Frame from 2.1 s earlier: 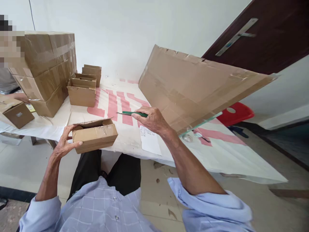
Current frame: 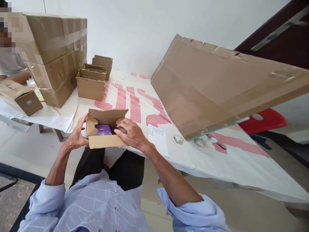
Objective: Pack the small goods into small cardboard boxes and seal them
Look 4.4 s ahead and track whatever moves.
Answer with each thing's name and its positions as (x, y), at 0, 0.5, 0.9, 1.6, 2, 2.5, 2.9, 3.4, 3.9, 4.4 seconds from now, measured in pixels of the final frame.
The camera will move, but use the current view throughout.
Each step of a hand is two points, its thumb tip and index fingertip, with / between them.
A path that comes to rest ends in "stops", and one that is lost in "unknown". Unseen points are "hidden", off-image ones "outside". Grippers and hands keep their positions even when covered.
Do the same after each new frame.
small cardboard box: (106, 129) (116, 126) (115, 125) (113, 127) (112, 128) (110, 126) (110, 129) (111, 129) stops
left hand: (95, 142)/(88, 112) (103, 146)/(94, 115) (104, 145)/(96, 116) (102, 147)/(99, 123) (101, 148)/(97, 125) (103, 145)/(95, 124) (107, 145)/(101, 123) (107, 145)/(101, 123) (107, 145)/(104, 123) (109, 144)/(104, 122)
right hand: (115, 130)/(116, 130) (132, 127)/(133, 131) (132, 128)/(132, 131) (128, 128)/(129, 131) (127, 127)/(129, 131) (124, 119)/(120, 121) (108, 122)/(108, 125) (106, 121)/(105, 124) (107, 122)/(106, 126) (107, 119)/(106, 124)

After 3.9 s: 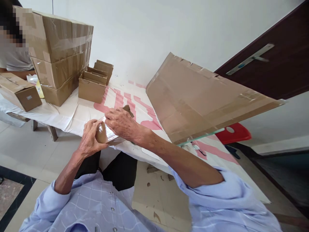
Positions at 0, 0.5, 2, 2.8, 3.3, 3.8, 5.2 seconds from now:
small cardboard box: (111, 130) (112, 129) (112, 129) (114, 122) (117, 119) (119, 118) (108, 123)
small white sticker: (100, 128) (100, 128) (100, 128) (188, 93) (160, 136) (154, 132) (153, 135)
left hand: (106, 145)/(105, 123) (108, 143)/(105, 122) (107, 143)/(104, 123) (96, 138)/(89, 116) (93, 139)/(88, 117) (96, 138)/(88, 120) (85, 138)/(81, 126)
right hand: (108, 122)/(107, 126) (109, 120)/(107, 125) (109, 119)/(108, 124) (167, 93)/(164, 98) (156, 137)/(155, 137) (153, 134)/(150, 134) (152, 136)/(148, 136)

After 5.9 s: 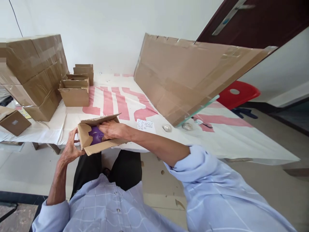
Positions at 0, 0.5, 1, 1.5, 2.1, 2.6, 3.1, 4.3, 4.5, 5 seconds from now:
small cardboard box: (100, 135) (94, 136) (97, 135) (96, 133) (94, 135) stops
purple tissue pack: (97, 134) (94, 135) (97, 134) (97, 132) (103, 112) (91, 117) (90, 101) (90, 97) (91, 93) (81, 106)
left hand: (88, 150)/(80, 126) (89, 151)/(80, 128) (91, 150)/(83, 127) (91, 148)/(84, 126) (86, 135)/(74, 114) (82, 122)/(84, 114) (78, 97)/(84, 98) (80, 93)/(83, 93) (78, 94)/(82, 84) (76, 113)/(71, 103)
right hand: (103, 140)/(100, 133) (100, 132)/(96, 131) (103, 134)/(101, 133) (103, 126)/(99, 128) (119, 101)/(118, 102) (109, 113)/(97, 105) (103, 84)/(91, 95) (99, 82)/(90, 92) (93, 99)/(94, 85) (88, 116)/(85, 92)

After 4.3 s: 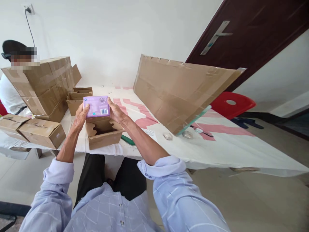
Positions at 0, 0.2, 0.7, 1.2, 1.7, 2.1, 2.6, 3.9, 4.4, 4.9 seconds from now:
small cardboard box: (104, 133) (104, 133) (104, 133) (106, 131) (102, 128) (88, 125) (85, 118) (88, 100) (86, 104) (86, 104)
small cardboard box: (42, 133) (42, 133) (42, 133) (42, 133) (42, 133) (42, 133) (42, 133) (42, 133) (50, 133) (72, 134)
purple tissue pack: (97, 106) (99, 103) (89, 114) (82, 118) (84, 117) hidden hidden hidden hidden hidden
left hand: (88, 103)/(90, 103) (88, 104)/(91, 96) (85, 120)/(81, 112) (82, 122)/(76, 117) (74, 120)/(69, 117) (91, 141)/(90, 144) (88, 127)/(86, 133) (94, 109)/(91, 108) (64, 138)/(67, 123) unknown
right hand: (105, 95)/(96, 102) (100, 108)/(101, 97) (95, 123)/(93, 103) (117, 130)/(122, 130) (116, 128)/(116, 129) (98, 124)/(100, 126) (110, 140)/(109, 140) (111, 141)/(109, 142) (113, 142)/(111, 143) (127, 140)/(126, 137)

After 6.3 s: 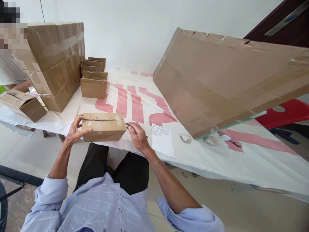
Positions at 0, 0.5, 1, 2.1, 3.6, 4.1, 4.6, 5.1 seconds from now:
green utility knife: (140, 132) (134, 127) (132, 116) (108, 118) (133, 130) (134, 132) (136, 134) (139, 138)
left hand: (91, 129)/(86, 120) (92, 132)/(88, 120) (93, 132)/(88, 120) (93, 131)/(88, 119) (92, 131)/(88, 114) (92, 134)/(86, 112) (93, 136)/(87, 113) (86, 132)/(88, 116)
right hand: (128, 127)/(125, 125) (138, 130)/(135, 129) (129, 116)/(132, 120) (107, 117)/(114, 117) (133, 126)/(132, 126) (113, 122)/(114, 123) (118, 123)/(118, 124) (123, 134)/(123, 136)

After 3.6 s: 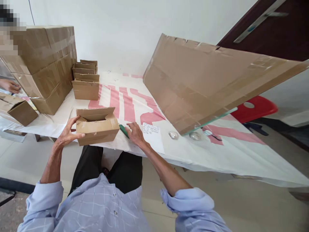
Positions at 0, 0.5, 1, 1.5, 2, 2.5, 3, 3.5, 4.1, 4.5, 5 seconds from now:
green utility knife: (125, 131) (125, 132) (126, 134) (128, 137) (128, 137) (128, 137) (128, 137) (128, 137) (128, 137) (128, 137) hidden
left hand: (85, 134)/(81, 116) (85, 136)/(79, 115) (86, 138)/(80, 115) (78, 134)/(80, 118) (84, 136)/(80, 117) (85, 137)/(80, 117) (86, 137)/(81, 117) (85, 135)/(80, 116) (84, 140)/(81, 117) stops
right hand: (125, 126)/(124, 126) (106, 123)/(107, 124) (110, 124)/(110, 125) (115, 134)/(115, 137) (115, 139)/(110, 140) (107, 136)/(106, 135) (104, 136)/(103, 134) (103, 133)/(106, 136) (116, 125)/(114, 121) (115, 125)/(111, 119) (103, 143)/(100, 129)

